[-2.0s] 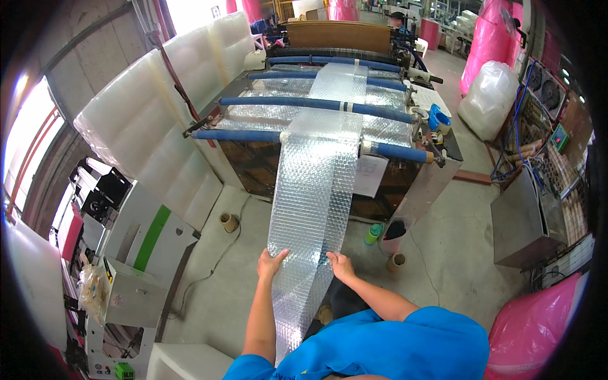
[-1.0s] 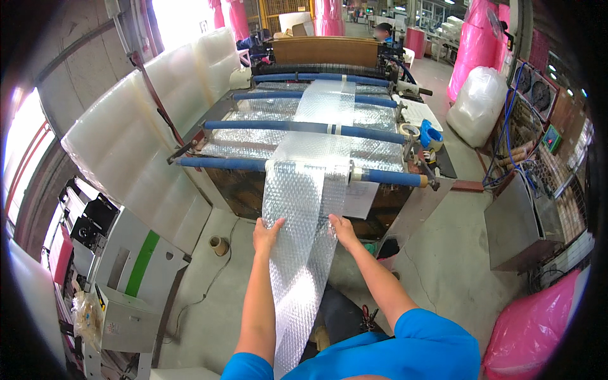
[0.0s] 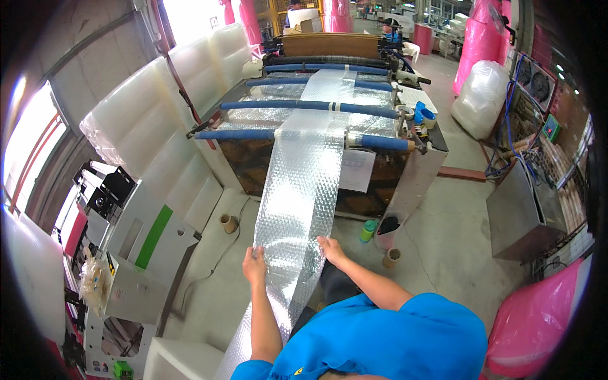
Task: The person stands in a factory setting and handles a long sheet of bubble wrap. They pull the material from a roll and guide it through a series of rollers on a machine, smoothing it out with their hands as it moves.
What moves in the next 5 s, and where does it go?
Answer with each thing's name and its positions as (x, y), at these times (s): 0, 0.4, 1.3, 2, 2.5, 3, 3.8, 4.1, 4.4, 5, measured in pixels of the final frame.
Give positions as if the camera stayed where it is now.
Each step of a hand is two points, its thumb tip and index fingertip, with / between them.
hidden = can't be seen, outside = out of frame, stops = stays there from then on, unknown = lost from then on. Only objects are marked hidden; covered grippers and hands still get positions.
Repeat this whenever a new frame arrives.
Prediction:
long clear bubble wrap sheet: (296, 211) (295, 209) (308, 199) (305, 186) (303, 198) (298, 202) (305, 202) (312, 196) (312, 192) (310, 179)
left hand: (261, 247)/(253, 250) (257, 245)/(256, 253) (274, 247)/(270, 253) (277, 185)/(270, 192) (283, 227)/(264, 226) (271, 230)/(258, 228) (283, 238)/(273, 239) (293, 242)/(281, 242) (294, 234)/(282, 236) (295, 177)/(281, 179)
right hand: (318, 239)/(317, 244) (320, 237)/(319, 245) (325, 241)/(325, 248) (331, 174)/(330, 181) (319, 234)/(321, 242) (317, 235)/(319, 245) (324, 236)/(324, 244) (327, 237)/(327, 244) (328, 229)/(329, 238) (334, 168)/(332, 176)

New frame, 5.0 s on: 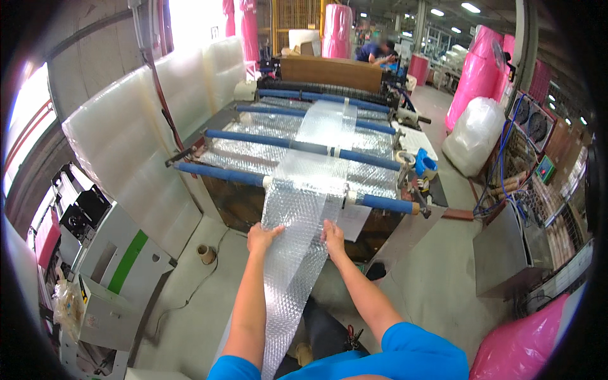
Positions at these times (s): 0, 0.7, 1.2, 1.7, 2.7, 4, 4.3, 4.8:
long clear bubble wrap sheet: (298, 233) (282, 265) (274, 270) (290, 251) (295, 239) (288, 243) stops
left hand: (282, 230)/(265, 229) (246, 297)/(230, 289) (223, 287)/(221, 289) (246, 289)/(244, 293) (262, 235)/(262, 239) (255, 278)/(243, 278) (255, 279)/(240, 277) (259, 280)/(245, 279)
right hand: (325, 223)/(322, 230) (305, 294)/(304, 303) (301, 292)/(300, 301) (310, 291)/(310, 298) (326, 233)/(324, 243) (394, 355)/(380, 362) (400, 362)/(387, 365) (400, 363)/(388, 365)

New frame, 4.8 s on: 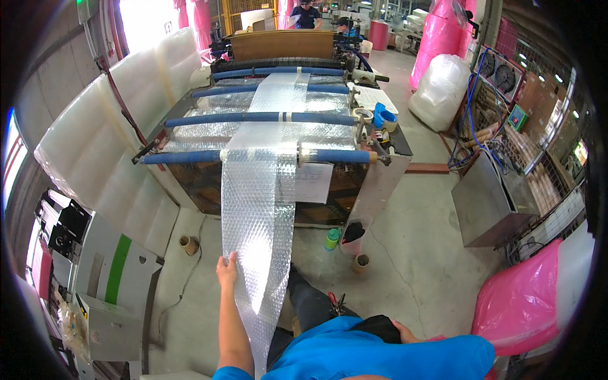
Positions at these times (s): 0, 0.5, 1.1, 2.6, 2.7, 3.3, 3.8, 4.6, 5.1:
long clear bubble wrap sheet: (258, 211) (263, 209) (258, 205) (264, 222) (263, 216) (268, 211) (264, 206) (246, 238) (254, 228)
left hand: (235, 254)/(223, 257) (237, 242)/(230, 248) (235, 192)/(228, 201) (230, 251)/(229, 258) (231, 252)/(231, 259) (236, 254)/(237, 261) (230, 202)/(230, 209) (211, 267)/(204, 271) (218, 266)/(219, 272)
right hand: (393, 320)/(382, 324) (336, 266)/(338, 257) (289, 193)/(289, 200) (290, 263)/(293, 273) (291, 263)/(294, 271) (292, 262)/(295, 266) (290, 209)/(294, 214) (273, 280)/(278, 287) (284, 273)/(289, 282)

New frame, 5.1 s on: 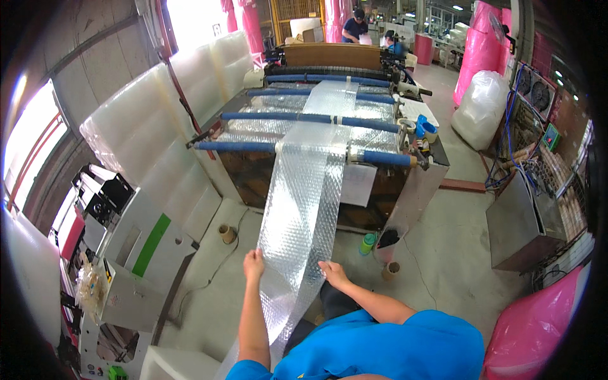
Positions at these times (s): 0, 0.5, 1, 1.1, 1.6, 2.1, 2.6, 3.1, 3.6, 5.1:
long clear bubble wrap sheet: (299, 218) (308, 205) (309, 205) (310, 205) (306, 203) (303, 213) (290, 224) (301, 215) (305, 209) (308, 211)
left hand: (259, 249)/(258, 256) (271, 250)/(268, 256) (274, 251)/(272, 257) (275, 253)/(272, 259) (273, 210)/(270, 217) (287, 242)/(264, 237) (253, 232)/(247, 235) (271, 242)/(263, 244) (274, 243)/(266, 247) (289, 236)/(273, 235)
right hand: (321, 263)/(324, 273) (324, 260)/(326, 270) (325, 258)/(326, 267) (326, 260)/(327, 269) (330, 220)/(330, 228) (317, 252)/(318, 258) (313, 250)/(313, 262) (320, 251)/(321, 261) (322, 252)/(323, 263) (327, 227)/(327, 234)

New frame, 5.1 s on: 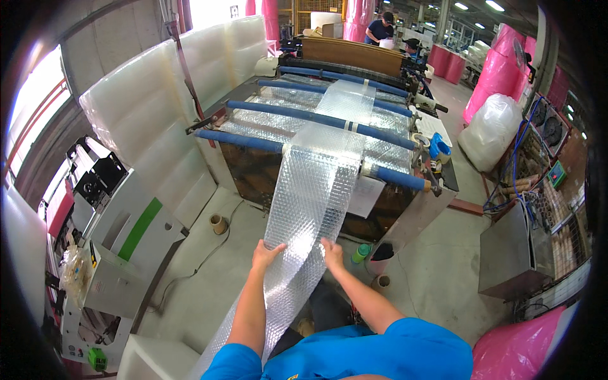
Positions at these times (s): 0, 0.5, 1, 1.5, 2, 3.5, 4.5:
long clear bubble wrap sheet: (306, 218) (286, 238) (296, 235) (299, 222) (307, 212) (295, 228) (303, 209)
left hand: (284, 244)/(266, 239) (254, 240)/(241, 233) (266, 246)/(251, 239) (269, 246)/(256, 243) (275, 247)/(263, 246) (265, 257)/(252, 248) (270, 258)/(260, 257)
right hand: (324, 238)/(323, 245) (312, 259)/(312, 269) (321, 257)/(320, 268) (318, 258)/(317, 266) (319, 261)/(319, 265) (317, 262)/(315, 267) (317, 265)/(317, 274)

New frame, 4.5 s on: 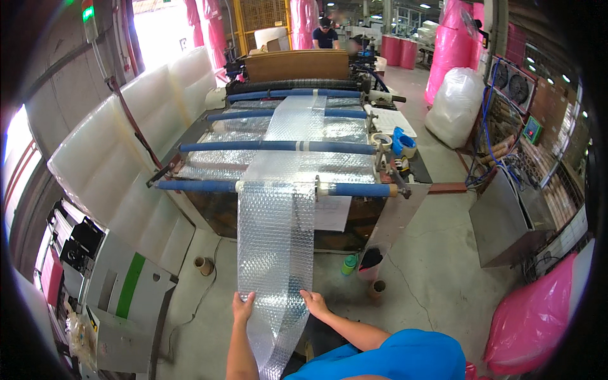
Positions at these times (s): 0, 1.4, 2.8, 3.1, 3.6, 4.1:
long clear bubble wrap sheet: (275, 239) (274, 259) (277, 249) (278, 245) (279, 241) (273, 245)
left hand: (254, 294)/(245, 294) (258, 283)/(238, 280) (258, 292)/(245, 292) (258, 290)/(248, 291) (259, 264)/(250, 264) (256, 241)/(239, 240)
right hand: (302, 292)/(305, 300) (296, 287)/(297, 290) (290, 299)/(292, 301) (291, 301)/(296, 303) (295, 277)/(299, 278) (297, 241)/(298, 247)

